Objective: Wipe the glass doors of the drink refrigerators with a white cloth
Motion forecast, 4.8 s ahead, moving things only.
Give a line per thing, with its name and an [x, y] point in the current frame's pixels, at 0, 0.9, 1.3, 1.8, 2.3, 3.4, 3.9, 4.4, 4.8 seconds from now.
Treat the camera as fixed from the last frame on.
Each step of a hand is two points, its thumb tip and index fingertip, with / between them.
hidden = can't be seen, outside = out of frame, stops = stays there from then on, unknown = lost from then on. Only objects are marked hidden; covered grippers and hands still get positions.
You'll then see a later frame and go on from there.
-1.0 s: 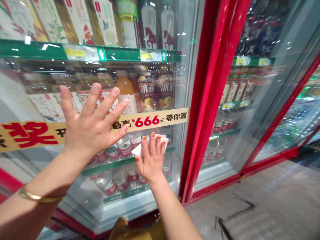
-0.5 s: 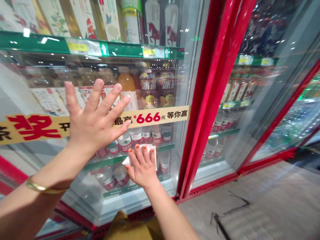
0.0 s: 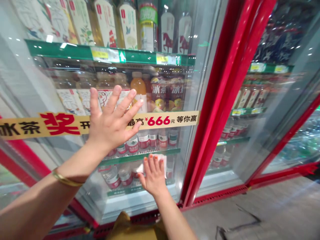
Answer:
white cloth: [153, 165] [143, 160] [134, 149] [122, 151] [119, 158] [168, 127] [179, 128] [145, 149] [167, 160]
left hand: [139, 124]/[143, 104] [110, 154]/[108, 142] [111, 154]/[103, 142] [98, 163]/[80, 152] [97, 167]/[80, 158] [94, 169]/[71, 160] stops
right hand: [140, 169]/[148, 156] [135, 164]/[131, 152] [129, 156]/[126, 143] [115, 159]/[103, 148] [109, 167]/[93, 159] [154, 131]/[158, 115] [168, 132]/[177, 117] [133, 156]/[129, 143] [162, 161]/[171, 153]

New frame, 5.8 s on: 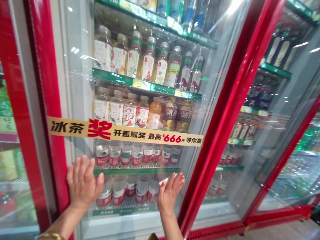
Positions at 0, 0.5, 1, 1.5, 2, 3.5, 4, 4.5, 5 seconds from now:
white cloth: [168, 181] [156, 138] [198, 109] [198, 106] [182, 132] [184, 147] [183, 147] [182, 148] [169, 168]
left hand: [103, 172]/[92, 162] [102, 172]/[92, 162] [102, 172]/[92, 162] [102, 172]/[92, 161] [138, 135]/[143, 119] [144, 132]/[147, 113] stops
right hand: [164, 181]/[173, 173] [143, 144]/[149, 125] [189, 114]/[203, 97] [191, 107]/[207, 89] [171, 137]/[174, 120] [178, 150]/[192, 139] [176, 151]/[189, 139] [176, 151]/[190, 139] [166, 168]/[175, 157]

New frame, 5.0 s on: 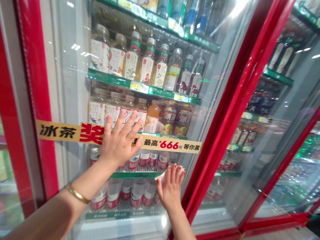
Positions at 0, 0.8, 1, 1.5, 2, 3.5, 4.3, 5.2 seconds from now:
white cloth: [165, 175] [165, 161] [173, 150] [171, 108] [164, 140] [114, 139] [155, 127] [161, 180]
left hand: [142, 137]/[144, 119] [142, 137]/[143, 119] [141, 137]/[143, 119] [141, 137]/[143, 119] [112, 149]/[107, 135] [98, 157]/[76, 138] [99, 153]/[90, 138] [101, 153]/[94, 137]
right hand: [162, 175]/[172, 165] [157, 165]/[163, 152] [165, 152]/[177, 140] [161, 112]/[178, 92] [149, 146]/[151, 127] [96, 155]/[83, 137] [139, 137]/[140, 118] [152, 180]/[159, 170]

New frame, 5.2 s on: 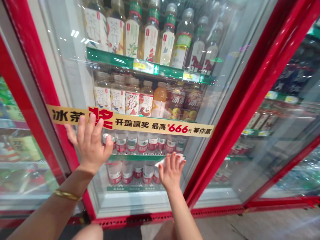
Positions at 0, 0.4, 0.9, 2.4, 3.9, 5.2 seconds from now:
white cloth: [169, 162] [151, 151] [140, 153] [131, 133] [106, 121] [126, 79]
left hand: [111, 137]/[101, 121] [110, 137]/[101, 121] [111, 137]/[102, 120] [139, 160]/[139, 142] [127, 137]/[112, 115] [144, 103]/[151, 78]
right hand: [161, 162]/[168, 153] [144, 157]/[149, 144] [136, 158]/[141, 145] [135, 149]/[137, 129] [180, 133]/[186, 118] [184, 136]/[189, 122]

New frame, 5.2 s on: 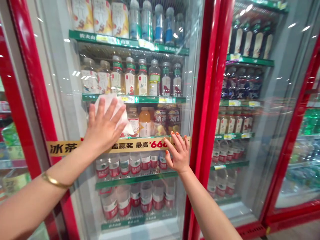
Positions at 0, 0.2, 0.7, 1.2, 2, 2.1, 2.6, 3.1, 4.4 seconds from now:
white cloth: [111, 113] [153, 130] [149, 147] [122, 160] [88, 144] [115, 159] [149, 121] [169, 142] [72, 166]
left hand: [128, 128]/[130, 110] [151, 140]/[162, 130] [147, 154]/[157, 143] [125, 164]/[129, 148] [109, 155]/[97, 138] [127, 167]/[121, 150] [151, 141]/[158, 126] [165, 151]/[176, 143] [102, 169]/[84, 155]
right hand: [168, 150]/[167, 138] [173, 147]/[180, 134] [171, 144]/[173, 131] [171, 145]/[174, 131] [161, 154]/[158, 142] [161, 159]/[157, 147] [166, 161]/[168, 150] [168, 163]/[179, 152] [152, 161]/[148, 148]

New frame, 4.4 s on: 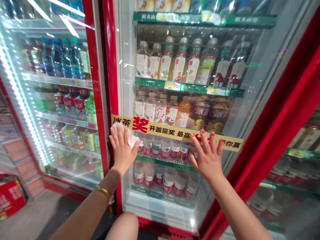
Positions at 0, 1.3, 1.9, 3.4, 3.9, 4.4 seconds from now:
white cloth: [124, 135] [135, 162] [138, 141] [159, 140] [169, 145] [188, 156]
left hand: [142, 144]/[132, 129] [146, 161]/[136, 151] [148, 149]/[135, 138] [168, 154]/[162, 140] [174, 155]/[177, 143] [188, 163]/[195, 152]
right hand: [187, 152]/[189, 138] [173, 147]/[173, 133] [175, 146]/[174, 133] [177, 146]/[175, 133] [192, 150]/[188, 135] [205, 146]/[206, 134]

